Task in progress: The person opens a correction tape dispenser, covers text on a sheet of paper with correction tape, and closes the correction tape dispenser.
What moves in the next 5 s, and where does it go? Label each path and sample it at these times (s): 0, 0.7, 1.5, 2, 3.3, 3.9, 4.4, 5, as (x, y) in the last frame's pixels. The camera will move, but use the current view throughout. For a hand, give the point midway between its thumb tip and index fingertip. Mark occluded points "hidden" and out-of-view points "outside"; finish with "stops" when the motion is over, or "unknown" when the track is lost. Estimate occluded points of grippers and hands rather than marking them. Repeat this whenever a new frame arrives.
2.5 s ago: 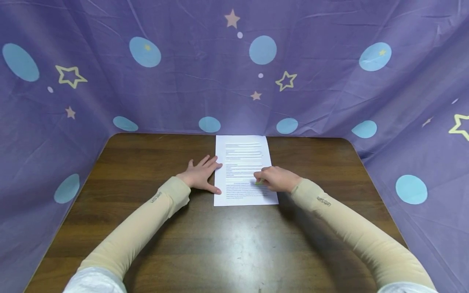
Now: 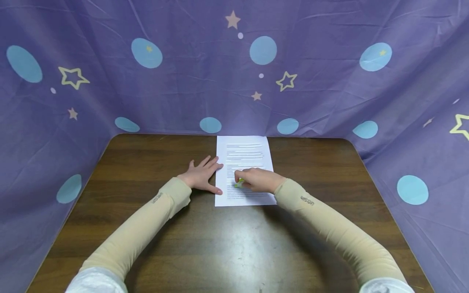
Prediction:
green and clear correction tape dispenser: (240, 183) (237, 184) (236, 184) (240, 185) (253, 184) (260, 185) (266, 184) (272, 183)
right hand: (235, 184) (232, 185) (233, 186) (236, 186) (250, 185) (257, 185) (263, 185) (269, 184)

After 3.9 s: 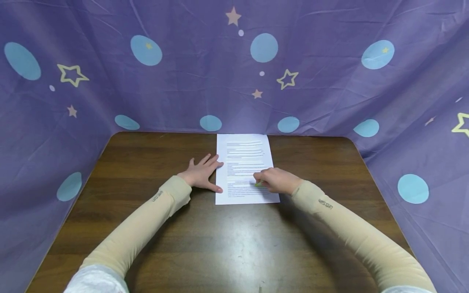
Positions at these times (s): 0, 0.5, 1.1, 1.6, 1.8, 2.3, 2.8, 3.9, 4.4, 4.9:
green and clear correction tape dispenser: (260, 183) (266, 183) (272, 182) (274, 181) (272, 180) (262, 181) (250, 184) (247, 187) (251, 188) (259, 187)
right hand: (257, 184) (263, 183) (269, 183) (270, 183) (268, 182) (258, 183) (245, 186) (244, 187) (249, 187) (256, 187)

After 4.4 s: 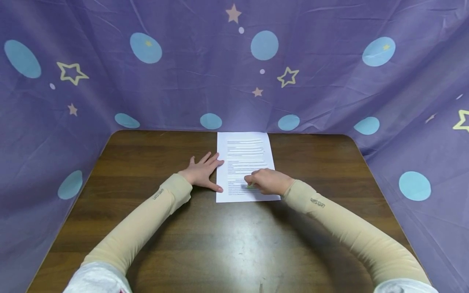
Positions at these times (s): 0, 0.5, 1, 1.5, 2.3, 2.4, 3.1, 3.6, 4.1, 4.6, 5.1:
green and clear correction tape dispenser: (251, 186) (260, 185) (268, 184) (275, 184) (276, 183) (276, 183) (253, 185) (242, 188) stops
right hand: (249, 185) (256, 185) (265, 184) (272, 184) (271, 184) (270, 184) (249, 186) (238, 189) stops

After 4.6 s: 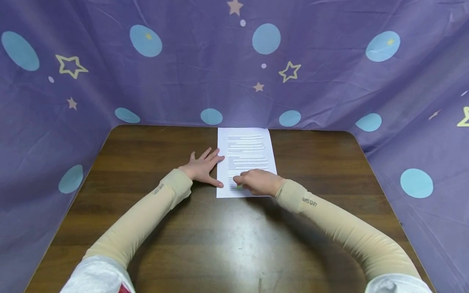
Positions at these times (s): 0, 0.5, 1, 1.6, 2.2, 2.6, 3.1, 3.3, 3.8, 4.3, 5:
green and clear correction tape dispenser: (240, 186) (241, 185) (244, 185) (248, 184) (255, 184) (260, 183) (269, 183) (271, 182) (276, 183) (276, 181) (259, 179)
right hand: (237, 186) (237, 186) (240, 186) (245, 184) (252, 184) (257, 184) (266, 183) (268, 183) (273, 183) (272, 182) (254, 181)

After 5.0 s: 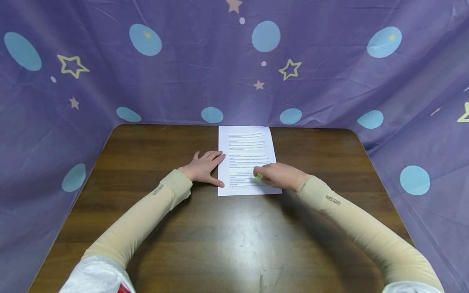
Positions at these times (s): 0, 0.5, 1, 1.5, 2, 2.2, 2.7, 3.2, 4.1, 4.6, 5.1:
green and clear correction tape dispenser: (259, 177) (242, 183) (237, 185) (235, 185) (234, 186) (236, 186) (243, 186) (251, 186) (256, 185) (258, 180) (257, 169)
right hand: (254, 179) (237, 186) (231, 187) (229, 187) (230, 187) (232, 187) (239, 187) (247, 187) (252, 185) (255, 181) (251, 170)

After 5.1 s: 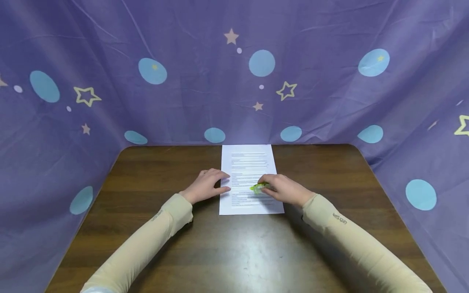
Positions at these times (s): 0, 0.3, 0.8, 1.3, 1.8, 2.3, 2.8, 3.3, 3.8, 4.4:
green and clear correction tape dispenser: (259, 187) (255, 184) (250, 183) (250, 184) (251, 184) (252, 187) (254, 184) (261, 184) (287, 172) hidden
left hand: (225, 184) (234, 188) (239, 190) (238, 192) (236, 190) (237, 190) (234, 187) (228, 187) (218, 182) unknown
right hand: (254, 189) (250, 185) (244, 185) (243, 185) (246, 186) (247, 189) (249, 183) (255, 186) (282, 173) unknown

